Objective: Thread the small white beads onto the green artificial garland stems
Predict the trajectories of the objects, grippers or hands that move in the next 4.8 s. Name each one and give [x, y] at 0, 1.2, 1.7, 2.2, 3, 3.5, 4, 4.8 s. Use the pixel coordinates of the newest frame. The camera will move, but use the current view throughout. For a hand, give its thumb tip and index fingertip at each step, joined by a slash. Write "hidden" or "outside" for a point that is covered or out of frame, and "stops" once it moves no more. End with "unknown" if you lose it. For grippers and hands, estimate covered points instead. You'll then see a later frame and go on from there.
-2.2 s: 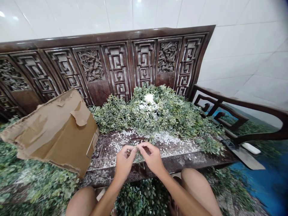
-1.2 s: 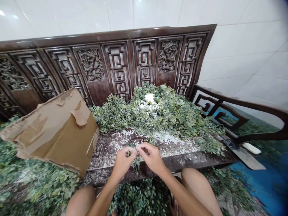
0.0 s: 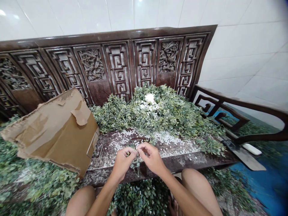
left hand: [136, 151]/[137, 156] [136, 153]/[137, 157] [141, 153]/[140, 158] [139, 153]/[138, 159] [136, 149]/[137, 153] [135, 149]/[136, 150] [137, 150]/[136, 149] [138, 151]/[141, 150]

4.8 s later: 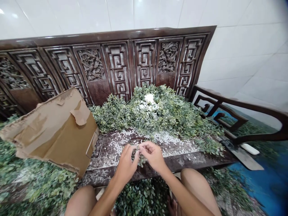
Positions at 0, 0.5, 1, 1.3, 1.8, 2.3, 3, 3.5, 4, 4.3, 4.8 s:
green artificial leaf sprig: [139, 157] [138, 156] [138, 157] [138, 157] [137, 157] [137, 157] [137, 157] [136, 156] [135, 155] [135, 154] [133, 154]
left hand: [137, 151]/[140, 150] [135, 153]/[136, 159] [135, 153]/[137, 159] [135, 153]/[137, 159] [134, 154]/[136, 160] [135, 153]/[135, 161] [136, 153]/[138, 160] [136, 152]/[137, 161] [137, 152]/[136, 161] [137, 152]/[137, 160] [130, 147]/[130, 153]
right hand: [140, 147]/[139, 148] [139, 148]/[136, 148] [138, 150]/[135, 149] [138, 151]/[134, 149] [138, 151]/[134, 149] [138, 152]/[135, 149] [138, 152]/[134, 150] [137, 151]/[134, 151] [138, 151]/[134, 150] [137, 151]/[134, 150] [140, 154]/[139, 152]

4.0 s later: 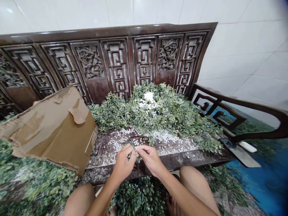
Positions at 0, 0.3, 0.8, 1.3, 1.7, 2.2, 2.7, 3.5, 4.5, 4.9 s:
left hand: [136, 150]/[135, 159] [136, 150]/[136, 158] [130, 145]/[129, 152] [134, 149]/[131, 146] [130, 144]/[129, 146] [137, 149]/[136, 145] [135, 146]/[136, 150] [134, 147]/[134, 154] stops
right hand: [137, 149]/[133, 149] [136, 149]/[133, 149] [139, 152]/[138, 150] [140, 154]/[138, 155] [138, 149]/[137, 150] [139, 147]/[136, 146] [138, 148]/[137, 147] [138, 147]/[133, 147] [138, 149]/[132, 147] [138, 150]/[132, 148]

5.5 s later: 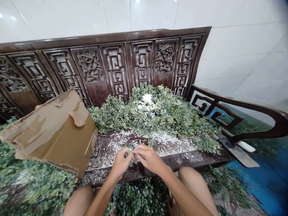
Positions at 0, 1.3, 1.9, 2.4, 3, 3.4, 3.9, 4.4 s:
green artificial leaf sprig: [133, 156] [133, 164] [137, 183] hidden hidden hidden hidden hidden
green artificial leaf sprig: hidden [129, 148] [129, 148] [129, 148] [131, 150] [133, 149] [134, 151] [135, 153]
left hand: [133, 152]/[133, 158] [139, 153]/[139, 159] [136, 181]/[133, 185] [123, 151]/[131, 144] [130, 150]/[130, 151] [135, 152]/[136, 152] [134, 148]/[132, 143] [135, 149]/[134, 148]
right hand: [137, 154]/[130, 154] [137, 156]/[137, 155] [153, 178]/[151, 178] [142, 159]/[139, 160] [139, 153]/[136, 153] [136, 148]/[133, 147] [136, 149]/[134, 149] [138, 152]/[137, 152]

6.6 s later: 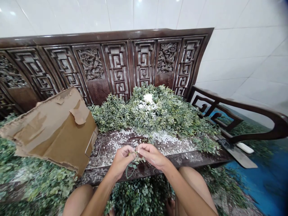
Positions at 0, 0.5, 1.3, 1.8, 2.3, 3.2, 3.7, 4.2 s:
green artificial leaf sprig: [135, 160] [134, 158] [134, 154] [132, 154] [132, 155] [132, 155] [132, 154] [134, 151]
left hand: [137, 154]/[135, 155] [136, 151]/[136, 152] [134, 150]/[132, 144] [133, 151]/[131, 146] [133, 152]/[132, 148] [134, 151]/[135, 150] [135, 151]/[135, 150] [133, 147]/[134, 147]
right hand: [139, 151]/[137, 154] [140, 150]/[139, 152] [138, 147]/[136, 148] [138, 149]/[135, 151] [137, 149]/[134, 151] [138, 148]/[135, 150] [138, 147]/[135, 149] [140, 146]/[138, 147]

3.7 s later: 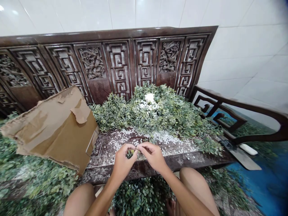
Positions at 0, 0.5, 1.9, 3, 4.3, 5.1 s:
left hand: [136, 151]/[136, 149] [134, 147]/[135, 146] [135, 151]/[138, 152] [136, 151]/[140, 157] [137, 150]/[137, 158] [134, 149]/[133, 151]

